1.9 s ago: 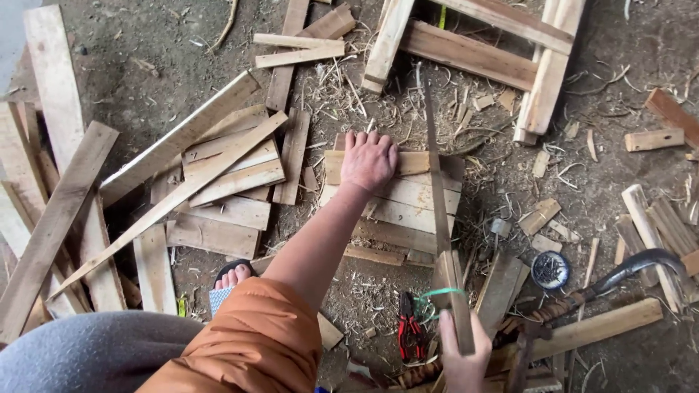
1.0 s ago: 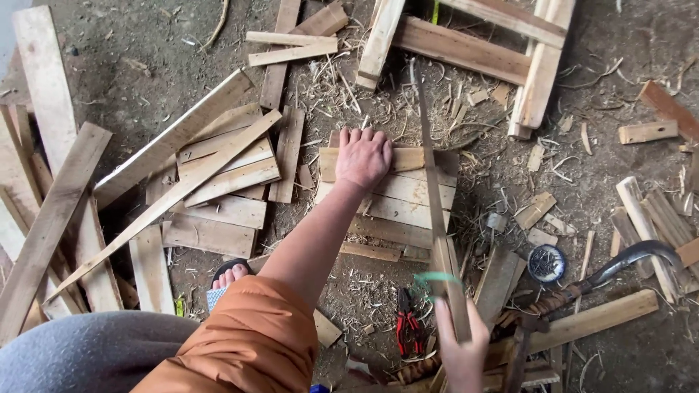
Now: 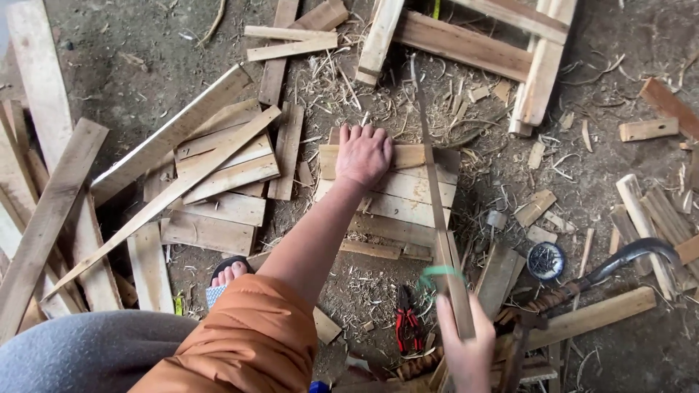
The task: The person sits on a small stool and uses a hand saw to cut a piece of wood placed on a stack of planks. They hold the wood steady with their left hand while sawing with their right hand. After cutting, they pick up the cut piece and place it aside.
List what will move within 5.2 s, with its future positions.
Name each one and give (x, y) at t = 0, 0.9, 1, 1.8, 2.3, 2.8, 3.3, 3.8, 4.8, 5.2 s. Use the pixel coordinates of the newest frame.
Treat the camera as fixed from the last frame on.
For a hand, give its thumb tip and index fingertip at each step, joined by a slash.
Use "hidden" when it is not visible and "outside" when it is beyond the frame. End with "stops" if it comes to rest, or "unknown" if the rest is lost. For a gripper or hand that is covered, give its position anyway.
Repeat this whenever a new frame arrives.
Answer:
hand saw with wooden handle: (437, 205) (428, 158) (442, 212) (425, 150) (428, 152) (425, 151) (428, 151) (429, 156) (426, 155) (426, 146)
right hand: (440, 300)/(443, 292) (433, 245)/(433, 254) (444, 295)/(444, 306) (425, 236)/(426, 234) (435, 240)/(433, 242) (428, 233)/(429, 244) (431, 232)/(430, 247) (431, 244)/(432, 246) (429, 247)/(431, 248) (430, 237)/(429, 241)

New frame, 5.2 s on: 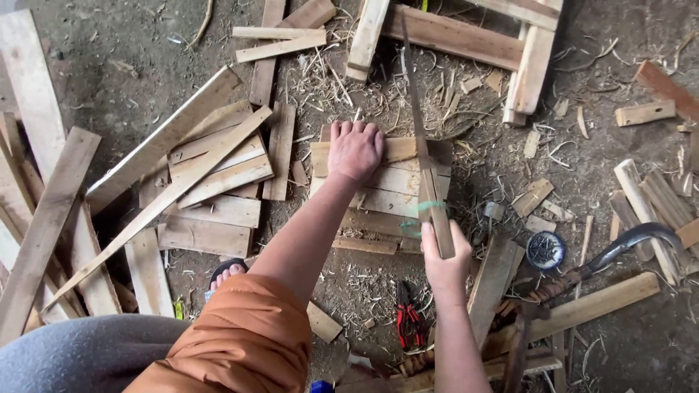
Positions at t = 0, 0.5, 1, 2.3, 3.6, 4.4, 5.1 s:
hand saw with wooden handle: (422, 142) (418, 142) (417, 136) (437, 207) (422, 183) (422, 148) (429, 198)
right hand: (428, 234)/(427, 237) (424, 236)/(424, 242) (423, 227)/(423, 239) (450, 296)/(450, 287) (429, 264)/(425, 271) (426, 249)/(428, 253) (432, 291)/(432, 291)

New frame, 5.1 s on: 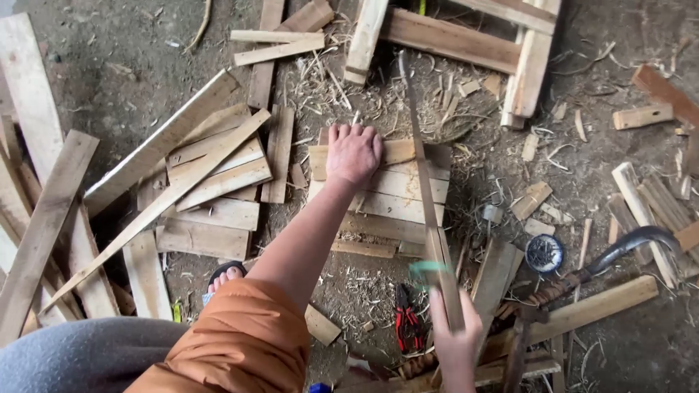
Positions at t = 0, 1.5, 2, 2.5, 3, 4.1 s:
hand saw with wooden handle: (427, 199) (438, 219) (440, 215) (439, 211) (433, 192) (421, 164)
right hand: (432, 291)/(432, 291) (447, 315)/(449, 306) (455, 310)/(459, 302) (447, 292)/(449, 302) (450, 277)/(448, 291) (426, 247)/(429, 248)

